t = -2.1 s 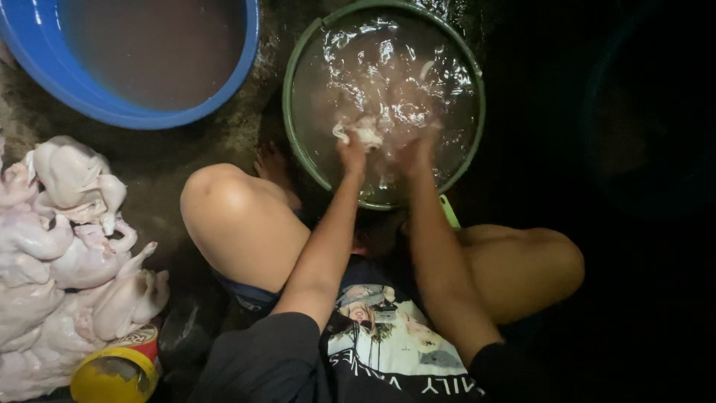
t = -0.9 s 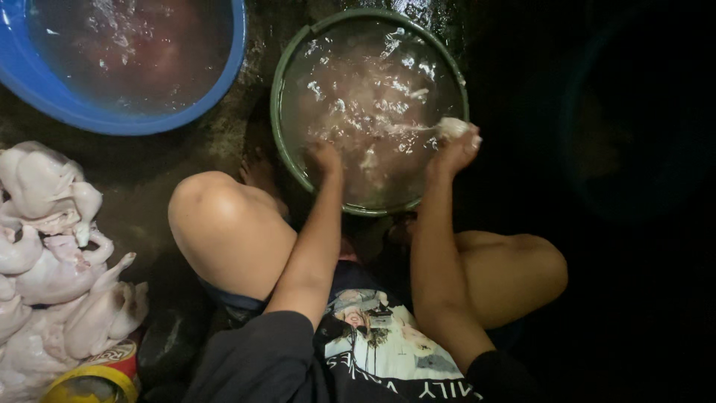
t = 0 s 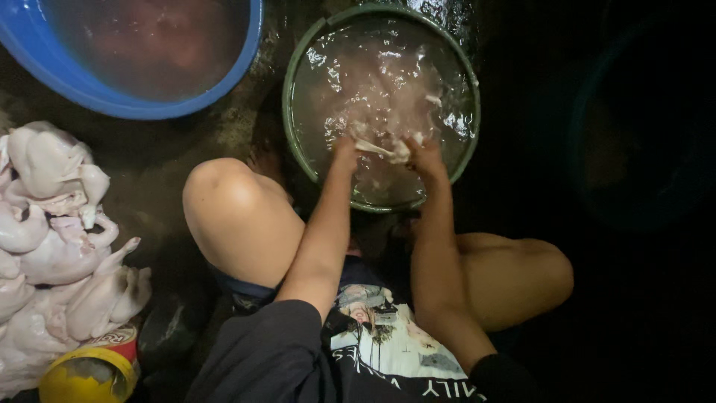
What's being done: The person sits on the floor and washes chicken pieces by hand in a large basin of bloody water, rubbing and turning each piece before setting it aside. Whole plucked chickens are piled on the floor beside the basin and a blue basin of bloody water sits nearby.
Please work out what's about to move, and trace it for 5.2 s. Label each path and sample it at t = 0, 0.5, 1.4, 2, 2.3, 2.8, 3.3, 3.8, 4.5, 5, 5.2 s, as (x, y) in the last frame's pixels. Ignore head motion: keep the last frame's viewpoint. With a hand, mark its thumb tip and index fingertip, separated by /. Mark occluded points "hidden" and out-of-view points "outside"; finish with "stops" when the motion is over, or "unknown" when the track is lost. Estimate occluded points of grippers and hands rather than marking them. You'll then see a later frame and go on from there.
pale stringy chicken piece: (394, 151) (411, 137) (392, 149) (422, 140) (561, 108) hidden hidden hidden hidden hidden hidden
pale chicken piece: hidden hidden hidden hidden hidden hidden (381, 136) (408, 106) (383, 115) (396, 134) (371, 131)
left hand: (346, 113)/(355, 115) (369, 126)/(368, 132) (366, 116)/(371, 116) (317, 103)/(323, 106) (328, 111)/(328, 115) (393, 161)/(386, 147) (375, 115)/(381, 125) (356, 100)/(387, 106) (391, 119)/(391, 110) (384, 128)/(372, 138) (366, 113)/(358, 113)
right hand: (403, 132)/(418, 126) (420, 116)/(418, 124) (398, 128)/(396, 138) (429, 123)/(427, 124) (579, 108)/(580, 118) (512, 105)/(499, 103) (377, 124)/(383, 118) (417, 105)/(417, 110) (422, 115)/(413, 109) (399, 122)/(382, 127) (368, 128)/(355, 132)

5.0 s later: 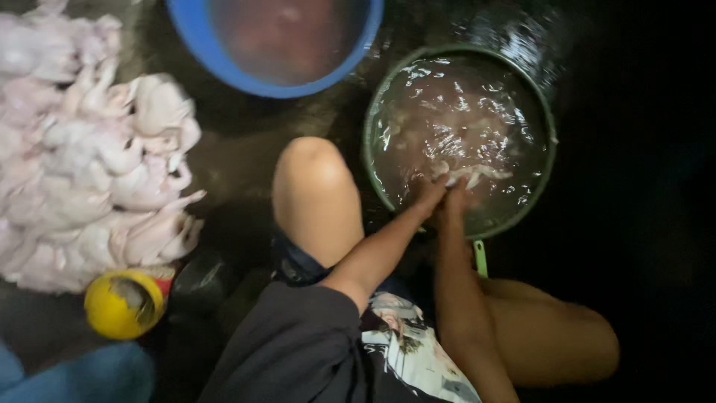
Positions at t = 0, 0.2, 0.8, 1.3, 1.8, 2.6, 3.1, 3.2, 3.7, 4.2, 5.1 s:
pale chicken piece: (464, 176) (442, 166) (459, 170) (474, 183) (455, 176) (459, 159) outside outside hidden hidden hidden
pale chicken piece: hidden hidden hidden hidden hidden hidden hidden hidden (470, 156) (463, 182) (444, 183)
left hand: (455, 167)/(440, 173) (444, 149)/(435, 146) (467, 158)/(454, 143) (476, 187)/(470, 160) (470, 173)/(458, 151) (454, 153)/(447, 156) (474, 132)/(452, 109) (470, 141)/(460, 119) (483, 139)/(483, 140) (470, 151)/(468, 146) (460, 145)/(456, 158)
right hand: (470, 166)/(450, 166) (439, 163)/(424, 164) (471, 150)/(457, 149) (509, 146)/(498, 146) (470, 143)/(458, 143) (459, 159)/(467, 156) (700, 209)/(698, 193) (646, 186)/(641, 176) (483, 144)/(483, 135) (487, 160)/(462, 158) (454, 162)/(436, 175)

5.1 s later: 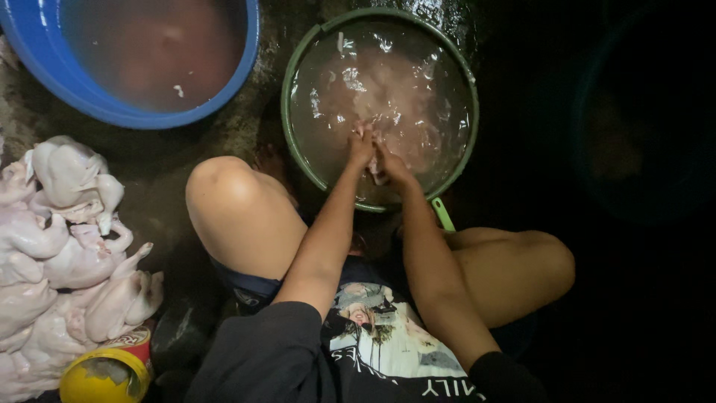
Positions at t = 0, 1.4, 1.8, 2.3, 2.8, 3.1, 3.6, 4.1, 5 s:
pale chicken piece: (373, 157) (383, 139) (389, 156) (380, 141) (378, 138) (371, 147) (390, 149) (381, 147) hidden
left hand: (375, 114)/(377, 127) (385, 124)/(389, 139) (398, 144)/(396, 163) (390, 130)/(374, 125) (381, 116)/(369, 115) (354, 123)/(352, 130) (367, 121)/(368, 124) (356, 125)/(373, 133) (379, 100)/(369, 73)
right hand: (374, 133)/(363, 150) (397, 124)/(402, 123) (395, 117)/(369, 136) (404, 125)/(393, 123) (394, 124)/(380, 122) (388, 122)/(374, 121) (419, 121)/(405, 116) (402, 126)/(397, 124) (515, 102)/(506, 91)

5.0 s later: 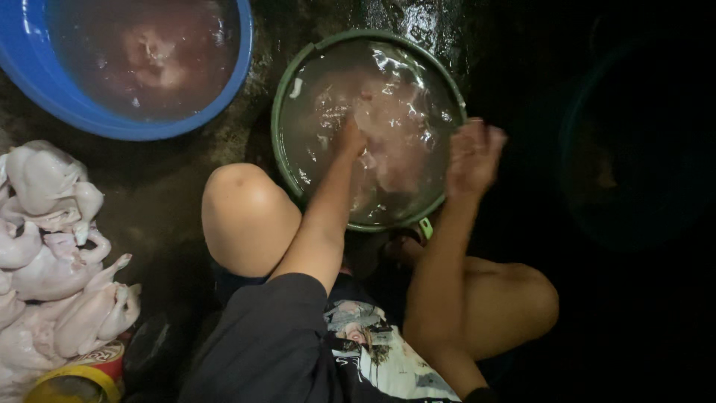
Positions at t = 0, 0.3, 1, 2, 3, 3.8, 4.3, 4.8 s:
pale chicken piece: hidden (367, 136) (356, 161) (372, 181) (378, 178) (365, 179) (597, 163) hidden
left hand: (364, 122)/(356, 95) (384, 134)/(369, 116) (364, 155)/(356, 145) (386, 169)/(383, 175) (389, 169)/(376, 173) (356, 147)/(349, 157) (348, 149)/(339, 155) (380, 155)/(373, 154)
right hand: (499, 134)/(490, 122) (411, 129)/(401, 124) (353, 160)/(364, 138) (387, 154)/(373, 169) (389, 150)/(391, 156) (360, 171)/(363, 172) (564, 176)/(567, 151) (398, 137)/(388, 133)

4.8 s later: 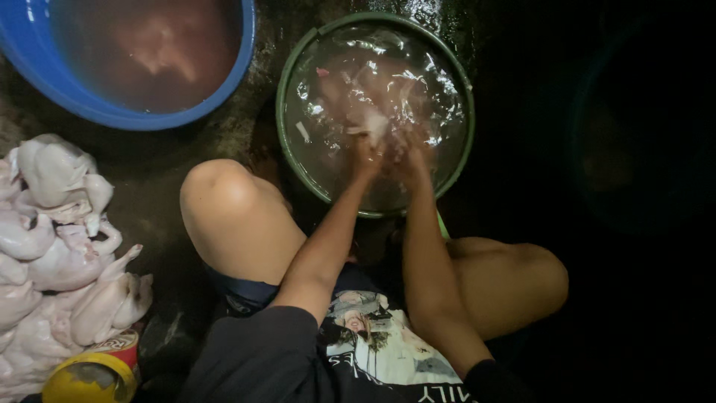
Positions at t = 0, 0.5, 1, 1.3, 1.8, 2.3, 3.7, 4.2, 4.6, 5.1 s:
pale chicken piece: (375, 125) (399, 152) (382, 141) (386, 154) (384, 147) (380, 145) (470, 127) hidden hidden hidden
pinkish chicken piece: hidden hidden hidden hidden hidden hidden hidden hidden (382, 139) (386, 152)
left hand: (389, 132)/(382, 132) (397, 134)/(375, 124) (378, 121)/(392, 124) (402, 151)/(406, 148) (387, 138)/(395, 139) (382, 133)/(389, 137) (371, 132)/(371, 135) (388, 181)/(383, 171) (390, 129)/(391, 127) (395, 134)/(396, 133)
right hand: (407, 113)/(396, 110) (434, 129)/(425, 128) (368, 134)/(387, 115) (405, 131)/(399, 144) (386, 132)/(399, 140) (378, 124)/(380, 133) (512, 121)/(501, 111) (468, 110)/(453, 103) (393, 122)/(382, 125) (402, 125)/(394, 135)

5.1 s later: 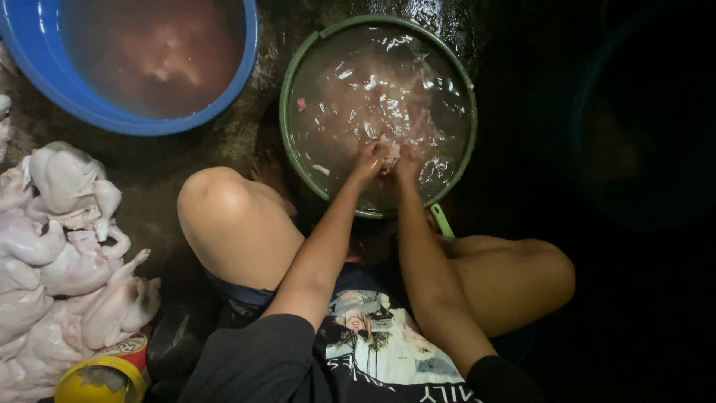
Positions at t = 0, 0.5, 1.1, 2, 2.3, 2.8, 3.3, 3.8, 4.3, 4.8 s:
pinkish chicken piece: (388, 152) (385, 145) (372, 145) (381, 154) (381, 157) (380, 162) (389, 154) (392, 154) (386, 157) (385, 155)
left hand: (396, 134)/(397, 133) (388, 137)/(390, 127) (372, 131)/(377, 132) (387, 158)/(372, 118) (387, 157)/(380, 128) (395, 152)/(395, 147) (393, 141)/(396, 140) (395, 141)/(402, 146) (383, 142)/(385, 146) (396, 142)/(388, 142)
right hand: (403, 124)/(396, 134) (399, 130)/(393, 139) (371, 134)/(367, 125) (373, 152)/(367, 146) (383, 143)/(383, 146) (382, 151)/(377, 140) (404, 129)/(391, 131) (393, 129)/(397, 144) (398, 129)/(381, 132) (404, 127)/(383, 140)

